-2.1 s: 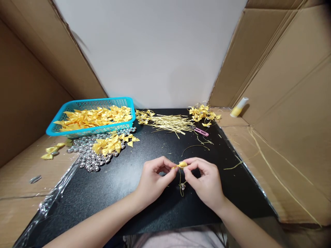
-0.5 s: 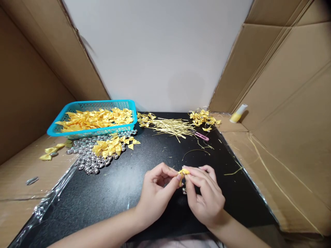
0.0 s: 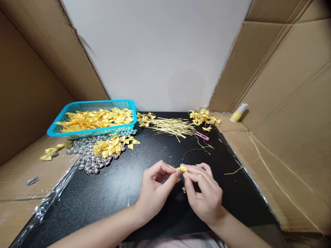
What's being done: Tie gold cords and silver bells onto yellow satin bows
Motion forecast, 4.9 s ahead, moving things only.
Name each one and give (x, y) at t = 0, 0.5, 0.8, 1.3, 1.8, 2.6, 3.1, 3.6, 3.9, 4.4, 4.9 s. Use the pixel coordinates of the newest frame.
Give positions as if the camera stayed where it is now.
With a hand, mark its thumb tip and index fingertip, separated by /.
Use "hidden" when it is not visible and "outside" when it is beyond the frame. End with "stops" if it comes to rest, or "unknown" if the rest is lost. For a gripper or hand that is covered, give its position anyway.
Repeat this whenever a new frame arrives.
yellow satin bow: (182, 169) (181, 169) (182, 169) (185, 173) (185, 176) (184, 174) (182, 172) (183, 171) (184, 173) (180, 173) (180, 173)
left hand: (180, 173)/(176, 177) (178, 174)/(177, 178) (176, 177)/(180, 181) (180, 183)/(185, 187) (182, 179)/(183, 182) (175, 169)/(175, 175) (176, 174)/(178, 182) (181, 174)/(179, 171) (183, 177)/(185, 174) (182, 173)/(184, 172) (182, 173)/(182, 174)

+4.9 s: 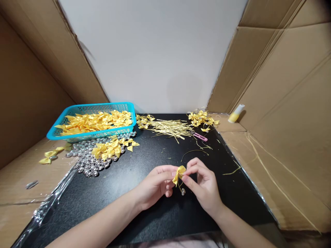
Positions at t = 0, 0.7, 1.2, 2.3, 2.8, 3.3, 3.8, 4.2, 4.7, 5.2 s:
yellow satin bow: (179, 174) (180, 172) (180, 174) (178, 178) (177, 174) (177, 170) (178, 173) (178, 170) (179, 167) (178, 170)
thin gold cord: (179, 186) (175, 189) (173, 191) (173, 192) (171, 191) (172, 191) (172, 191) (172, 191) (175, 191) (184, 166)
left hand: (180, 174)/(181, 175) (180, 174)/(181, 172) (181, 175)/(181, 174) (180, 177)/(179, 181) (179, 171)/(179, 171) (182, 171)/(179, 166) (182, 174)/(179, 175) (180, 173)/(179, 173) (180, 173)/(182, 174) (176, 172)/(178, 172)
right hand: (182, 175)/(184, 180) (186, 172)/(184, 173) (184, 169)/(183, 174) (180, 170)/(181, 178) (179, 170)/(178, 172) (182, 169)/(181, 173) (183, 170)/(180, 176) (182, 171)/(180, 175) (182, 171)/(183, 172) (190, 165)/(193, 167)

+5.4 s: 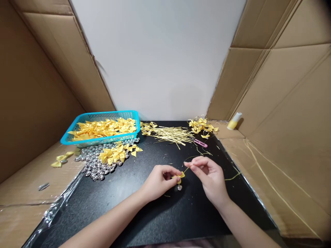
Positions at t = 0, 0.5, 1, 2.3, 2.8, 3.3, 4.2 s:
yellow satin bow: (181, 176) (181, 171) (176, 153) (178, 175) (177, 180) (178, 182) (171, 178)
thin gold cord: (187, 169) (185, 151) (181, 132) (190, 159) (189, 162) (189, 163) hidden
left hand: (181, 178)/(182, 177) (181, 176)/(182, 171) (180, 159)/(184, 149) (181, 180)/(182, 176) (175, 179)/(177, 180) (177, 180)/(177, 181) (171, 173)/(171, 171)
right hand: (191, 165)/(194, 167) (190, 121)/(195, 120) (184, 116)/(188, 115) (198, 133)/(202, 136) (196, 133)/(200, 137) (195, 134)/(197, 138) (179, 184)/(176, 178)

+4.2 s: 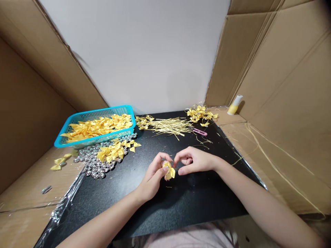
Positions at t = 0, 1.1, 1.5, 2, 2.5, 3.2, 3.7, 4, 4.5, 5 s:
yellow satin bow: (169, 171) (164, 164) (171, 171) (170, 174) (171, 171) (173, 169) (174, 168) (176, 169) (177, 172) (173, 168)
thin gold cord: hidden hidden hidden (174, 166) (176, 161) (178, 157) (180, 156) (182, 156) (183, 159) (180, 156)
left hand: (169, 166)/(170, 163) (165, 159)/(165, 161) (171, 169)/(165, 168) (169, 170)/(165, 170) (171, 169)/(170, 165) (172, 173)/(170, 166) (175, 172)/(173, 167) (177, 174)/(177, 163) (178, 170)/(177, 173) (174, 168)/(172, 167)
right hand: (178, 176)/(175, 171) (169, 157)/(169, 154) (166, 164)/(186, 166) (172, 154)/(189, 157) (176, 151)/(192, 150) (176, 146)/(191, 151) (179, 145)/(196, 150) (183, 142)/(198, 149) (184, 143)/(201, 151) (181, 142)/(196, 148)

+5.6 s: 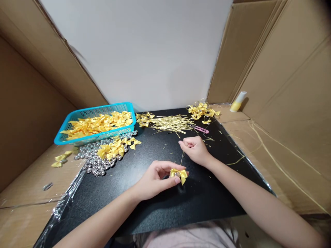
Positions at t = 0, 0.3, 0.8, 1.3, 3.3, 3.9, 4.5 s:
yellow satin bow: (179, 175) (180, 176) (158, 173) (165, 174) (178, 175) (176, 178) (176, 178)
thin gold cord: (183, 158) (182, 156) (185, 148) (193, 144) (176, 151) (171, 155) (171, 155)
left hand: (182, 181)/(186, 171) (179, 177)/(183, 172) (161, 177)/(167, 171) (168, 178)/(167, 178) (187, 197)/(180, 175) (178, 185)/(179, 174) (170, 119)/(174, 122)
right hand: (178, 143)/(194, 148) (177, 146)/(194, 149) (209, 125)/(215, 132) (221, 117)/(219, 118) unknown

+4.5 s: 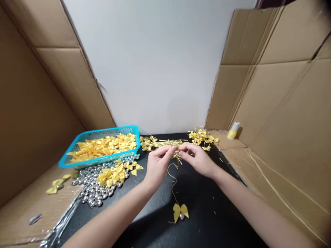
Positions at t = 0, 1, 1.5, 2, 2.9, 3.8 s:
pink thread snips: hidden (200, 149) (198, 144) (193, 135) (187, 154) (188, 156)
gold twist tie: (177, 156) (154, 162) (82, 131) (138, 172) (165, 177) (167, 177)
left hand: (177, 148)/(180, 150) (150, 129)/(153, 129) (80, 120)/(70, 118) (129, 140)/(128, 154) (168, 152)/(159, 165) (172, 153)/(163, 167)
right hand: (179, 150)/(182, 156) (200, 152)/(201, 150) unknown

